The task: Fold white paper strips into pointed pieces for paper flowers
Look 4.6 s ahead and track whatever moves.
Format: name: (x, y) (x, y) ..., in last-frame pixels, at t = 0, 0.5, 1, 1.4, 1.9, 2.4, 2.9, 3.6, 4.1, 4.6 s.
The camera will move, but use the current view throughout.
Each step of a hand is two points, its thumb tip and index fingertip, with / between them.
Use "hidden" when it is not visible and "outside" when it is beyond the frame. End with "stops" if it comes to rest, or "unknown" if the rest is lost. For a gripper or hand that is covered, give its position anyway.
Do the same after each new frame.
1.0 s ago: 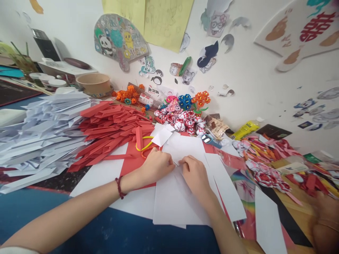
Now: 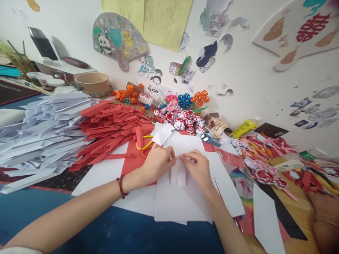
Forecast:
white folded paper piece: (179, 172) (178, 162) (176, 162) (173, 166) (173, 169) stops
left hand: (174, 157)/(172, 157) (169, 142)/(166, 145) (176, 151)/(172, 152) (171, 151)/(168, 157) (169, 156)/(171, 156) (171, 157)/(170, 162) (171, 158)/(168, 162) (166, 159)/(167, 161) stops
right hand: (182, 156)/(181, 157) (184, 156)/(184, 157) (181, 156)/(180, 161) (181, 155)/(183, 165) (181, 159)/(180, 163) (181, 160)/(178, 161) (181, 160)/(177, 158) (180, 160)/(178, 164) (180, 161)/(177, 164) (179, 162)/(175, 161)

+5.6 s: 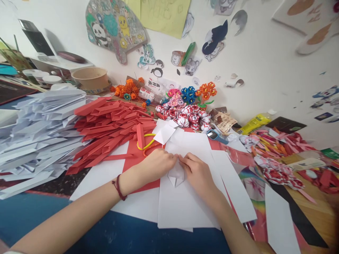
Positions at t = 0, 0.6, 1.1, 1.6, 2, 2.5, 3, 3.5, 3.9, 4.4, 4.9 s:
white folded paper piece: (176, 174) (177, 176) (177, 177) (177, 175) (176, 165) (182, 151) (178, 153) (176, 158) stops
left hand: (172, 161)/(172, 161) (170, 162)/(177, 156) (169, 164)/(168, 170) (176, 158)/(169, 160) (176, 154)/(173, 159) (176, 154)/(165, 154) (171, 152)/(166, 153) (167, 157)/(170, 155) (168, 155)/(171, 154) (169, 154)/(173, 153) (169, 154)/(175, 155)
right hand: (183, 161)/(178, 162) (182, 162)/(179, 165) (181, 162)/(179, 163) (185, 162)/(187, 173) (186, 155)/(184, 157) (196, 150)/(194, 157) (187, 156)/(187, 156) (184, 160)/(184, 160) (186, 159)/(182, 158) (186, 159)/(180, 157) (190, 158)/(184, 162)

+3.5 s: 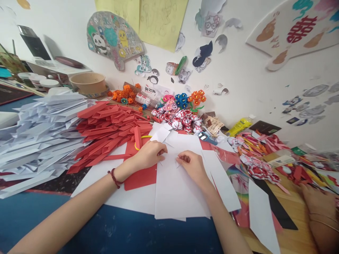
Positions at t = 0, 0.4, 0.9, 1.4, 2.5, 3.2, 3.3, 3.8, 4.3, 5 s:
left hand: (163, 156)/(166, 154) (164, 155)/(166, 154) (165, 153)/(168, 153) (165, 153)/(170, 154) (167, 156)/(168, 159) (169, 159)/(166, 162) (168, 160)/(166, 163) (167, 159)/(164, 163) (159, 159)/(165, 161) (158, 156)/(173, 156)
right hand: (178, 159)/(178, 159) (180, 158)/(177, 157) (180, 157)/(175, 156) (183, 157)/(178, 161) (180, 161)/(176, 161) (183, 162)/(177, 163) (184, 163)/(176, 163) (184, 164)/(176, 163) (188, 166)/(177, 161) (183, 166)/(177, 158)

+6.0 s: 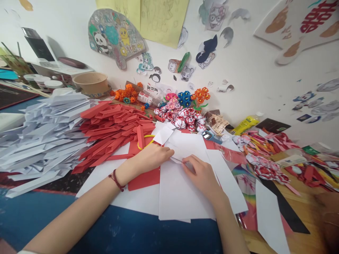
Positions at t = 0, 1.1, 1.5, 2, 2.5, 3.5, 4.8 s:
left hand: (164, 155)/(165, 159) (170, 157)/(167, 159) (169, 157)/(167, 161) (169, 158)/(168, 161) (170, 158)/(166, 160) (168, 157)/(165, 160) (161, 158)/(168, 165)
right hand: (185, 165)/(183, 165) (183, 162)/(183, 164) (183, 162)/(184, 165) (183, 164)/(183, 166) (183, 164)/(184, 167) (183, 163)/(184, 166) (186, 165)/(189, 168)

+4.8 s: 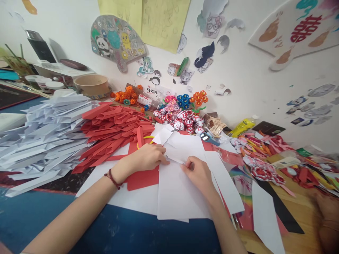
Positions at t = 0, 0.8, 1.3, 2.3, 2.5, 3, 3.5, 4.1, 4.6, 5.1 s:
white folded paper piece: (175, 158) (177, 160) (178, 160) (176, 163) (176, 164) (178, 164) (179, 164) (180, 160) (58, 94) hidden
left hand: (160, 159)/(167, 166) (173, 156)/(171, 154) (171, 158)/(169, 157) (166, 162)/(164, 166) (168, 165)/(165, 166) (174, 163)/(170, 165) (176, 163)/(169, 163) (171, 157)/(169, 160) (64, 94)/(65, 99) (49, 95)/(48, 96)
right hand: (184, 166)/(188, 169) (184, 166)/(187, 169) (184, 163)/(182, 159) (186, 164)/(180, 168) (183, 167)/(179, 167) (183, 164)/(181, 169) (183, 163)/(185, 168) (192, 159)/(188, 163) (188, 162)/(185, 163) (189, 160)/(186, 162)

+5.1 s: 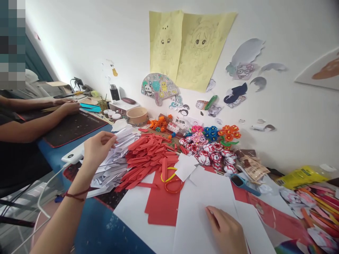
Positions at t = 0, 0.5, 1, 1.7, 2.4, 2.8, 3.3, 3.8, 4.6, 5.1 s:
small white paper slip: (185, 169) (185, 169) (185, 169) (190, 164) (198, 172) (198, 173) (202, 172) (202, 173) (201, 179) (197, 182)
left hand: (117, 138)/(116, 137) (115, 141)/(112, 139) (119, 147)/(116, 145) (186, 174)/(186, 174) (194, 173)/(190, 179) (194, 175)/(197, 174) (192, 179)/(204, 171) (200, 185)/(208, 172) (203, 187)/(208, 178) (200, 177)/(199, 178)
right hand: (211, 212)/(208, 211) (210, 211)/(207, 211) (210, 212)/(208, 210) (196, 195)/(206, 212) (204, 176)/(201, 179) (203, 177)/(201, 183) (205, 177)/(201, 183) (208, 176)/(204, 177) stops

